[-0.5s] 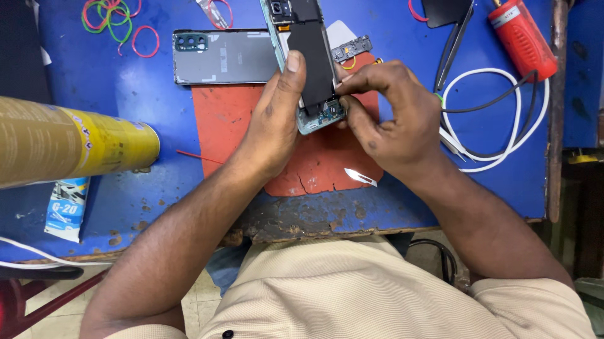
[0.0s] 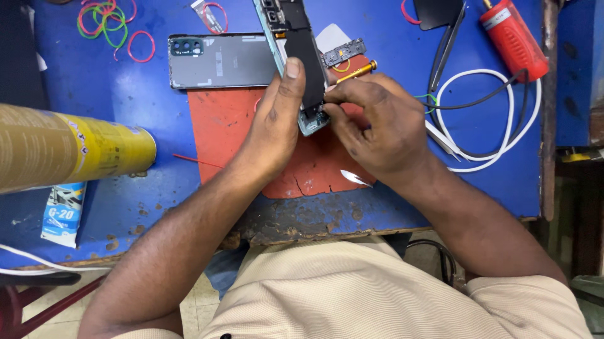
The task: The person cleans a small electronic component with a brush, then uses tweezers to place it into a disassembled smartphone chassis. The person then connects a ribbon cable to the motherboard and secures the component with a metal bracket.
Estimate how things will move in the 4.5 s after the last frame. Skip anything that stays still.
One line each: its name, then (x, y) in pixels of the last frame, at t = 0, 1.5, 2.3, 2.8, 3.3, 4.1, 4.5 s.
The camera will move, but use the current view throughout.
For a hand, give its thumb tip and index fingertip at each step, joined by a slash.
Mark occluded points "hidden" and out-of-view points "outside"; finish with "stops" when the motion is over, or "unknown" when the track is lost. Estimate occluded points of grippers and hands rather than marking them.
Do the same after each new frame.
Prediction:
open smartphone chassis: (301, 55) (308, 50) (256, 30) (246, 19) (283, 35) (293, 40) (295, 43)
silver metal tweezers: (438, 136) (438, 136) (438, 136) (416, 117) (467, 46) (442, 85) (442, 87)
small blue circuit board: (315, 119) hidden (299, 87) (293, 76) (318, 101) (329, 105) (334, 107)
left hand: (289, 65)/(319, 62) (331, 124)/(330, 71) (290, 73)/(293, 33) (282, 62)/(265, 11) (311, 86)/(306, 31) (320, 95)/(311, 38) (327, 100)/(313, 42)
right hand: (326, 105)/(338, 90) (332, 104)/(347, 87) (419, 56)/(417, 47) (422, 132)/(423, 109) (490, 41)/(479, 41) (431, 84)/(453, 79) (426, 83)/(451, 81)

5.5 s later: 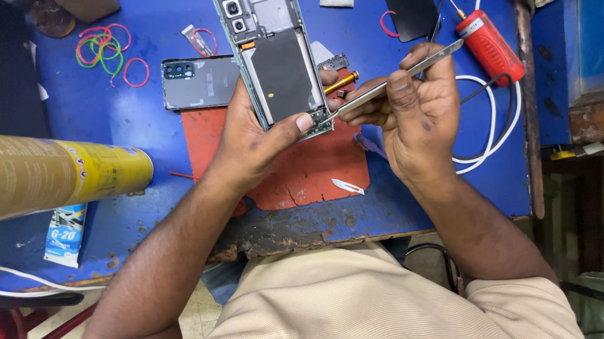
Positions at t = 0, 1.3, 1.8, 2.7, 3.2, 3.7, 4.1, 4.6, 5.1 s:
open smartphone chassis: (274, 61) (243, 47) (221, 39) (223, 51) (226, 55) (229, 58) (227, 53) stops
silver metal tweezers: (394, 80) (409, 65) (348, 104) (396, 83) stops
small blue circuit board: (317, 123) (331, 106) (309, 157) stops
left hand: (305, 117)/(299, 60) (257, 64)/(260, 42) (234, 53)/(230, 30) (235, 69)/(210, 29) (232, 73)/(194, 26) (232, 75)/(196, 45) (262, 75)/(254, 54) (274, 83)/(271, 63) (276, 85)/(273, 67)
right hand: (403, 72)/(405, 69) (416, 53)/(423, 52) (340, 105)/(346, 93) (385, 76)/(395, 74) stops

